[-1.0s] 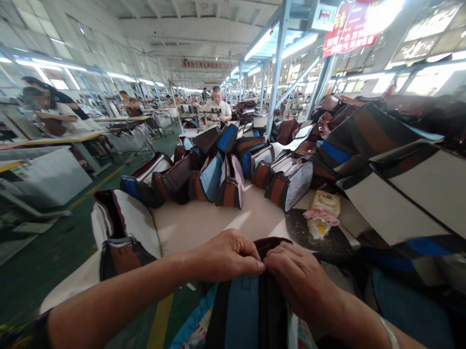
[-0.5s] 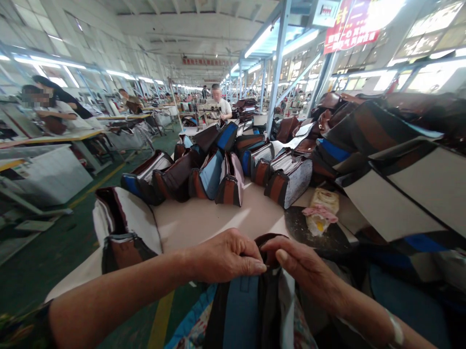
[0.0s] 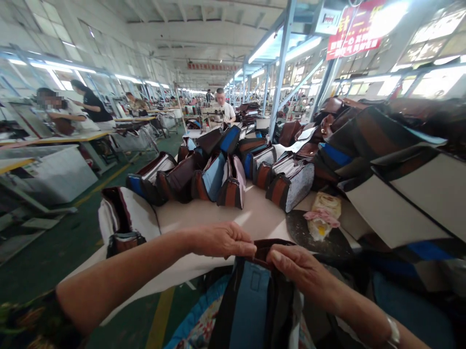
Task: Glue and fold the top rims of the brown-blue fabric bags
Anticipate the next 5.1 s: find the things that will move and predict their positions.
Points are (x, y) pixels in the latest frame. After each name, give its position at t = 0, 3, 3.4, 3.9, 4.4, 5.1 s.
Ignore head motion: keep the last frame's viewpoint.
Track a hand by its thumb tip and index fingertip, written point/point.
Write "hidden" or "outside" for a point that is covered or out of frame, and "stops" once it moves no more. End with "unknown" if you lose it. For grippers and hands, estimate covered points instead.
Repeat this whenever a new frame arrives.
brown-striped bag with white and patterned lining: (291, 185) (291, 185) (282, 184) (260, 214) (238, 256) (276, 296)
left hand: (260, 249)/(252, 265) (227, 222)/(231, 219) (227, 223)/(230, 221) (222, 219)/(227, 221) (256, 295)/(257, 275) (294, 288)/(293, 280)
right hand: (272, 254)/(285, 275) (319, 218)/(318, 208) (274, 179)/(278, 176) (266, 209)/(271, 207) unknown

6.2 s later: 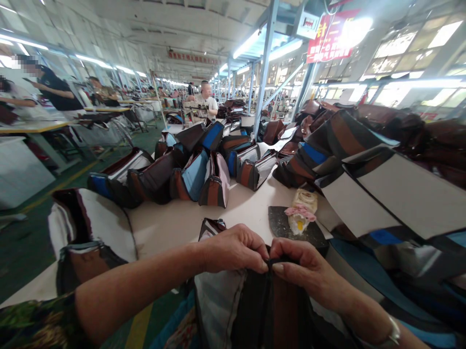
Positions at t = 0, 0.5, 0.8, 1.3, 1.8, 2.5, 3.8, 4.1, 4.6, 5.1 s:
brown-striped bag with white and patterned lining: (255, 294) (255, 291) (253, 290) (252, 290) (252, 291) (250, 291) (244, 298) (231, 305) (234, 306) (238, 301)
left hand: (267, 275)/(266, 270) (266, 270)/(266, 268) (264, 270)/(264, 267) (263, 265)/(265, 265) (254, 260)/(254, 264) (262, 267)/(262, 271) (224, 265)/(226, 269) (233, 291)/(244, 282) (260, 296)/(249, 286) (255, 279)/(249, 280)
right hand: (273, 267)/(276, 271) (277, 266)/(276, 269) (278, 266)/(275, 269) (273, 262)/(273, 265) (271, 262)/(275, 268) (272, 265)/(272, 269) (274, 292)/(279, 285) (256, 290)/(263, 287) (260, 281)/(265, 284) (259, 275)/(267, 275)

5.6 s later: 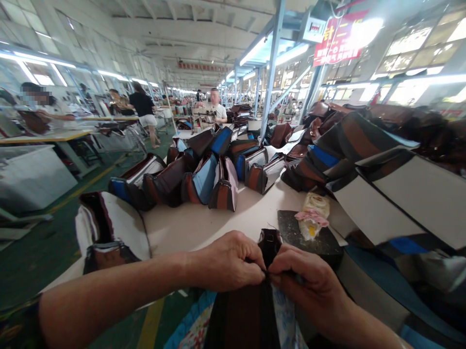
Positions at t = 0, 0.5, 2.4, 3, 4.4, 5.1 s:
blue-striped bag with blue floral lining: hidden hidden (275, 298) (283, 308) (277, 306) (284, 308)
left hand: (260, 278)/(263, 285) (273, 280)/(264, 289) (243, 247)/(232, 250) (298, 283)/(264, 264) (297, 329)/(288, 302) (306, 317)/(298, 303)
right hand: (277, 275)/(275, 283) (289, 263)/(281, 271) unknown

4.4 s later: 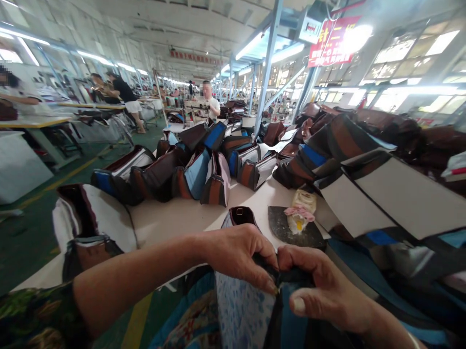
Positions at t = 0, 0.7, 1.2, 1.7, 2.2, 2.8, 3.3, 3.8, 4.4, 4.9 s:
blue-striped bag with blue floral lining: (264, 291) (270, 293) (269, 294) (268, 299) (277, 316) (269, 311) (263, 307) (265, 311) (241, 302) (227, 311)
left hand: (281, 309)/(274, 287) (290, 299)/(284, 289) (274, 281)/(280, 289) (289, 287)/(266, 291) (285, 314)/(274, 318) (264, 284)/(248, 279) (261, 278)/(259, 275) (268, 273)/(255, 266) (238, 286)/(254, 253) (252, 303)/(248, 284)
right hand: (287, 302)/(291, 288) (290, 292)/(294, 291) (286, 281)/(291, 288) (298, 300)/(281, 296) (293, 306)/(300, 327) (292, 298)/(303, 316) (288, 288)/(298, 306) (269, 258)/(280, 273) (262, 274)/(278, 258) (246, 308)/(270, 279)

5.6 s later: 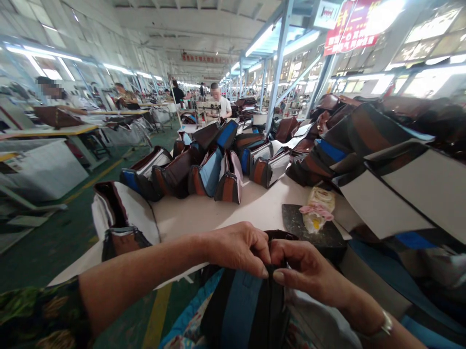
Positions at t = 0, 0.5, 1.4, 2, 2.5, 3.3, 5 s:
blue-striped bag with blue floral lining: (251, 296) (252, 292) (254, 287) (250, 291) (252, 296) (271, 285) hidden
left hand: (267, 283)/(268, 276) (269, 278)/(265, 271) (263, 264)/(262, 266) (258, 265)/(257, 272) (268, 274)/(256, 280) (260, 264)/(249, 268) (287, 248)/(284, 250)
right hand: (275, 279)/(279, 277) (273, 273)/(278, 272) (271, 263)/(275, 264) (276, 274)/(264, 274) (279, 261)/(274, 272) (270, 265)/(290, 284) unknown

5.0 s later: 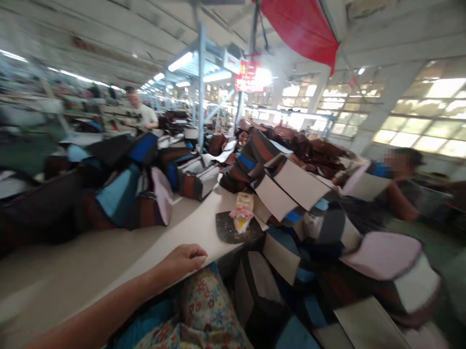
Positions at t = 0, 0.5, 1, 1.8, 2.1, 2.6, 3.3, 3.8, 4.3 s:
brown-striped bag with light blue lining: (199, 183) (199, 183) (194, 186) (177, 278) (183, 315) (194, 336) (198, 322) (196, 323) (194, 323)
left hand: (205, 259)/(206, 263) (125, 258)/(134, 254) (132, 255)/(137, 258) (144, 236)/(168, 235) (151, 296)/(179, 294) (186, 334)/(191, 309) (203, 302)/(202, 295) (194, 290)/(196, 297) (195, 291)/(188, 302)

